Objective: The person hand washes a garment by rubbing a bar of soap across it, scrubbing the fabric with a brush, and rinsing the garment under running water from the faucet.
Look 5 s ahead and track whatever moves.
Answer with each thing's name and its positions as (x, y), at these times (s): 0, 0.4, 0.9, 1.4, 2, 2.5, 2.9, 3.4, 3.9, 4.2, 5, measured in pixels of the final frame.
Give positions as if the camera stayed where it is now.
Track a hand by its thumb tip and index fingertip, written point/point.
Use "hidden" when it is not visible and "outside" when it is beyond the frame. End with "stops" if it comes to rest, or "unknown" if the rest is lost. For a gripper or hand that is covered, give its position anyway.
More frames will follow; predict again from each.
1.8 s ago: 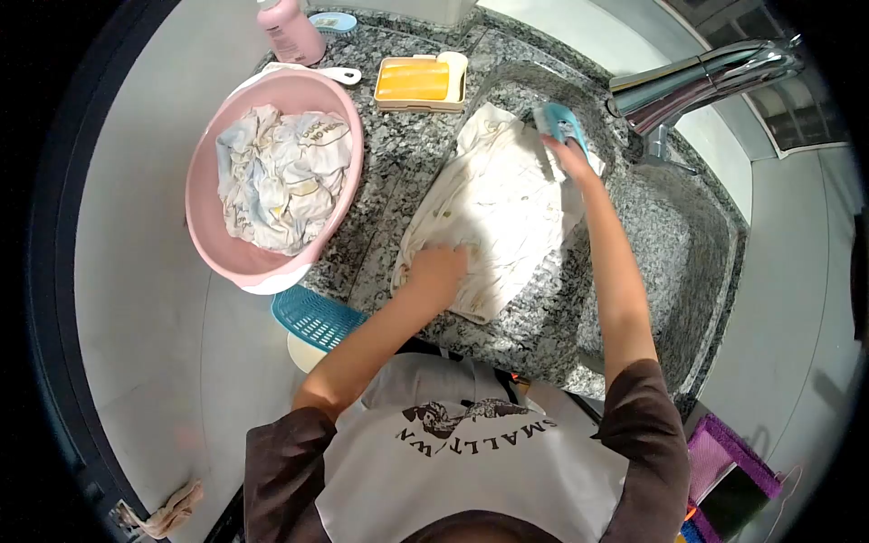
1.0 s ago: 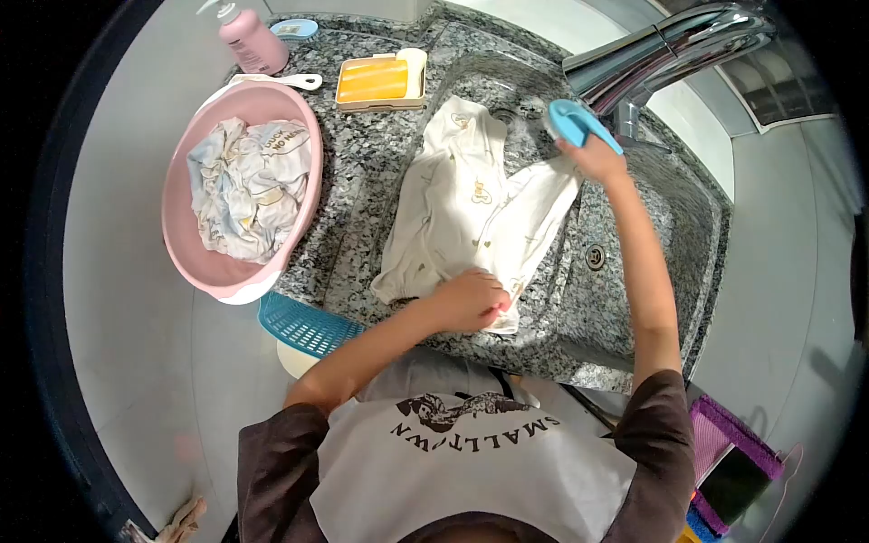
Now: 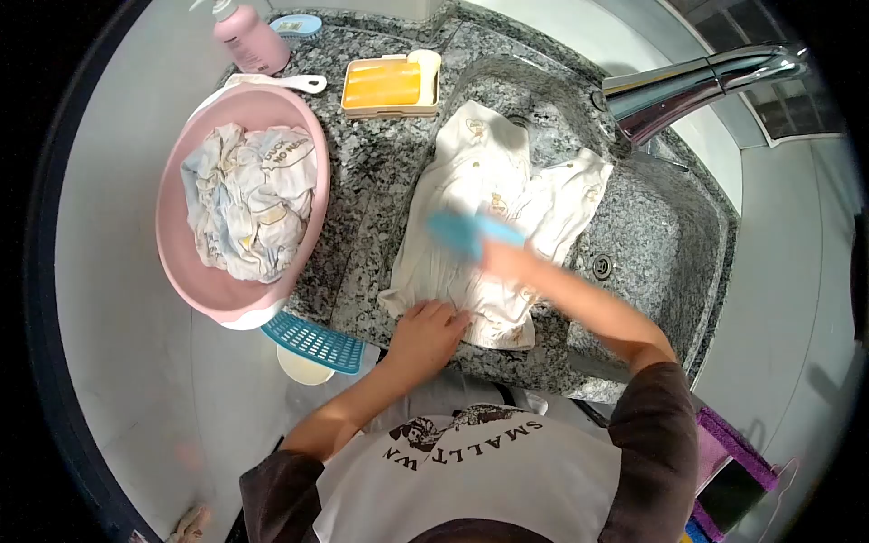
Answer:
blue scrub brush: (470, 233) (499, 147) (500, 120) (529, 117) (546, 139) (498, 237) (461, 241) (499, 151) (532, 111) (466, 212) (465, 275)
white printed baby garment: (482, 224) (481, 233) (482, 227) (483, 222) (491, 230) (507, 224) (501, 221) (499, 235) (498, 230) (502, 228) (499, 223)
left hand: (458, 334)/(465, 316) (456, 336)/(463, 319) (454, 333)/(462, 317) (451, 336)/(465, 315) (453, 332)/(476, 321) (451, 340)/(463, 328) (446, 342)/(454, 329) (446, 339)/(453, 328) (447, 339)/(453, 330) (445, 337)/(453, 327) (411, 313)/(418, 304)
right hand: (459, 255)/(458, 214) (481, 168)/(487, 140) (487, 137)/(495, 115) (515, 131)/(530, 109) (532, 148)/(534, 148) (482, 271)/(482, 227) (447, 258)/(442, 217) (484, 159)/(491, 137) (509, 122)/(519, 103) (458, 228)/(451, 190) (462, 255)/(450, 230)

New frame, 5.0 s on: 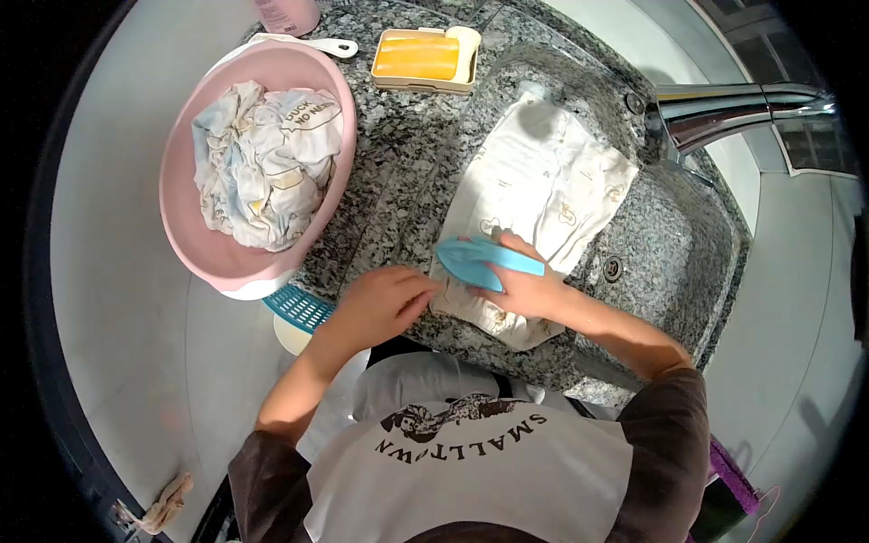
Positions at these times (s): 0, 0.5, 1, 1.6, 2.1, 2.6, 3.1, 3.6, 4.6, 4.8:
blue scrub brush: (482, 262) (574, 190) (564, 178) (584, 166) (588, 112) (547, 223) (541, 228) (514, 225) (500, 220) (578, 201)
white printed baby garment: (527, 213) (517, 229) (522, 229) (524, 221) (533, 179) (534, 170) (532, 176) (541, 175) (533, 181) (523, 180)
left hand: (426, 296)/(434, 288) (441, 277)/(449, 265) (485, 181)/(489, 166) (480, 175)/(473, 177) (479, 109)/(473, 110) (452, 237)/(458, 224) (450, 239)/(459, 228) (470, 244)/(472, 227) (424, 257)/(420, 250) (423, 255)/(420, 248)
right hand: (482, 241)/(472, 214) (547, 206)/(573, 175) (549, 180)/(569, 162) (564, 169)/(580, 151) (563, 127)/(582, 104) (520, 230)/(545, 208) (514, 230)/(545, 216) (498, 230)/(528, 212) (480, 235)/(506, 203) (554, 208)/(579, 193)

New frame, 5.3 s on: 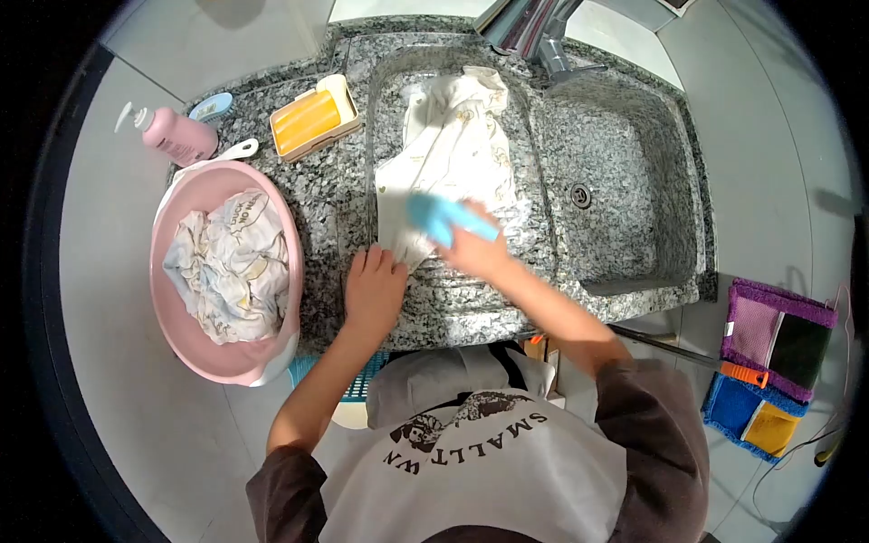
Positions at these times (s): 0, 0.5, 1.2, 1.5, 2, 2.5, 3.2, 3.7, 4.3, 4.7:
blue scrub brush: (445, 219) (479, 161) (475, 168) (487, 150) (435, 222) (497, 148) (496, 154) (443, 228) (426, 230) (440, 215)
white printed baby garment: (451, 157) (436, 167) (431, 167) (432, 165) (446, 164) (436, 173) (440, 170) (450, 165) (446, 168) (442, 169)
left hand: (399, 274)/(393, 273) (400, 282)/(397, 280) (402, 285)/(400, 279) (404, 283)/(402, 277) (404, 283)/(402, 279) (411, 286)/(408, 282) (412, 257)/(421, 249) (425, 262)/(417, 254) (413, 268)/(405, 262) (418, 271)/(405, 267)
right hand: (439, 229)/(438, 201) (459, 180)/(471, 154) (463, 193)/(471, 166) (470, 169)/(477, 140) (430, 237)/(423, 207) (483, 164)/(494, 135) (480, 168)/(492, 139) (425, 253)/(438, 217) (415, 255)/(416, 218) (431, 235)/(436, 199)

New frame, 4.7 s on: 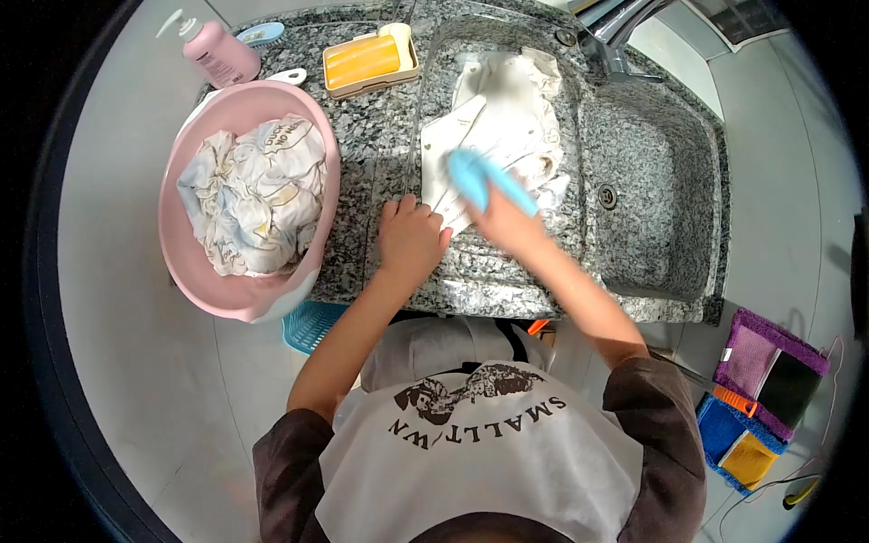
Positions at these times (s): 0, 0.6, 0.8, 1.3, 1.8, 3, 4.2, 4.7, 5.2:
blue scrub brush: (483, 181) (541, 137) (508, 164) (509, 165) (550, 146) (459, 198) (551, 139) (522, 237) (456, 242)
left hand: (449, 231)/(437, 226) (447, 230)/(435, 226) (447, 229)/(435, 223) (448, 230)/(434, 227) (447, 232)/(433, 227) (442, 235)/(433, 230) (435, 238)/(431, 238) (536, 149)/(546, 142) (545, 129)/(547, 131)
right hand: (471, 198)/(482, 164) (521, 154)/(540, 125) (491, 179)/(501, 149) (494, 181)/(503, 149) (531, 158)/(549, 133) (449, 217)/(456, 183) (531, 154)/(551, 128) (519, 270)/(517, 218) (448, 284)/(452, 243)

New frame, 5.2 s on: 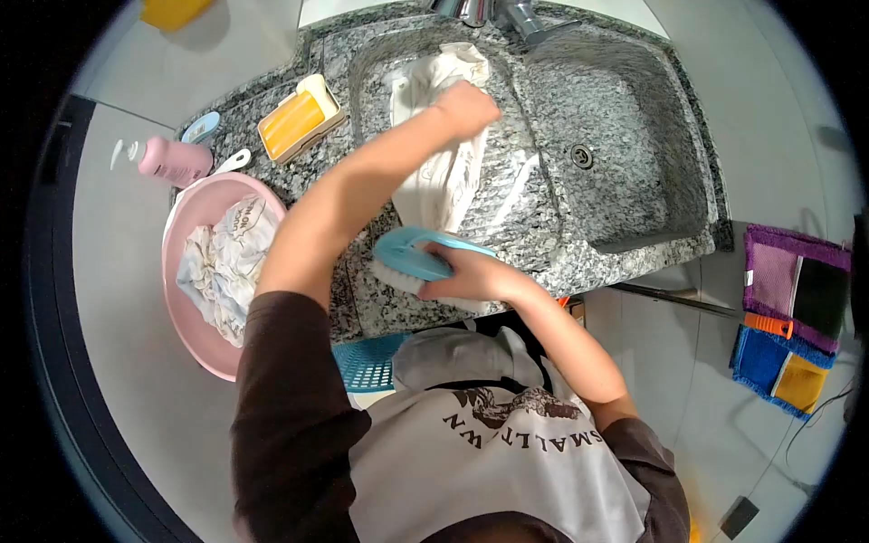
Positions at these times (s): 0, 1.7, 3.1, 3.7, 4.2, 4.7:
blue scrub brush: (421, 259) hidden (482, 118) (524, 186) (443, 183) (460, 188)
white printed baby garment: (440, 143) (594, 57) (427, 93) (445, 144) stops

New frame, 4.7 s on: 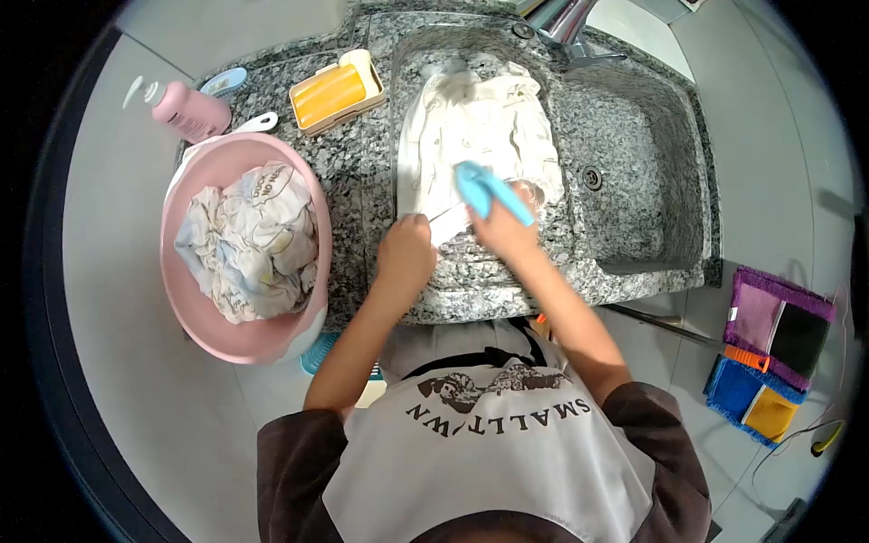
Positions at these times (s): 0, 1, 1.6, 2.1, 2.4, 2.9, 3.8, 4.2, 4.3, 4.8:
blue scrub brush: (487, 191) (523, 184) (461, 189) (486, 157) (493, 166) (599, 154) (514, 184) (495, 208) (499, 149) (504, 110)
white printed baby garment: (478, 148) (470, 150) (470, 154) (470, 153) (478, 154) (479, 152) (482, 149) (478, 159) (477, 171) (478, 176)
left hand: (428, 242)/(423, 233) (433, 260)/(440, 245) (433, 270)/(434, 259) (431, 269)/(429, 267) (434, 264)/(430, 263) (527, 210)/(528, 195) (520, 234)/(523, 223) (507, 274)/(515, 256) (510, 278)/(514, 259) (505, 287)/(508, 268)
right hand: (479, 209)/(495, 171) (506, 204)/(519, 175) (451, 215)/(455, 175) (464, 184)/(470, 155) (480, 191)/(489, 158) (577, 164)/(596, 141) (509, 208)/(494, 187) (489, 194)/(480, 155) (493, 163)/(488, 131) (493, 142)/(487, 116)

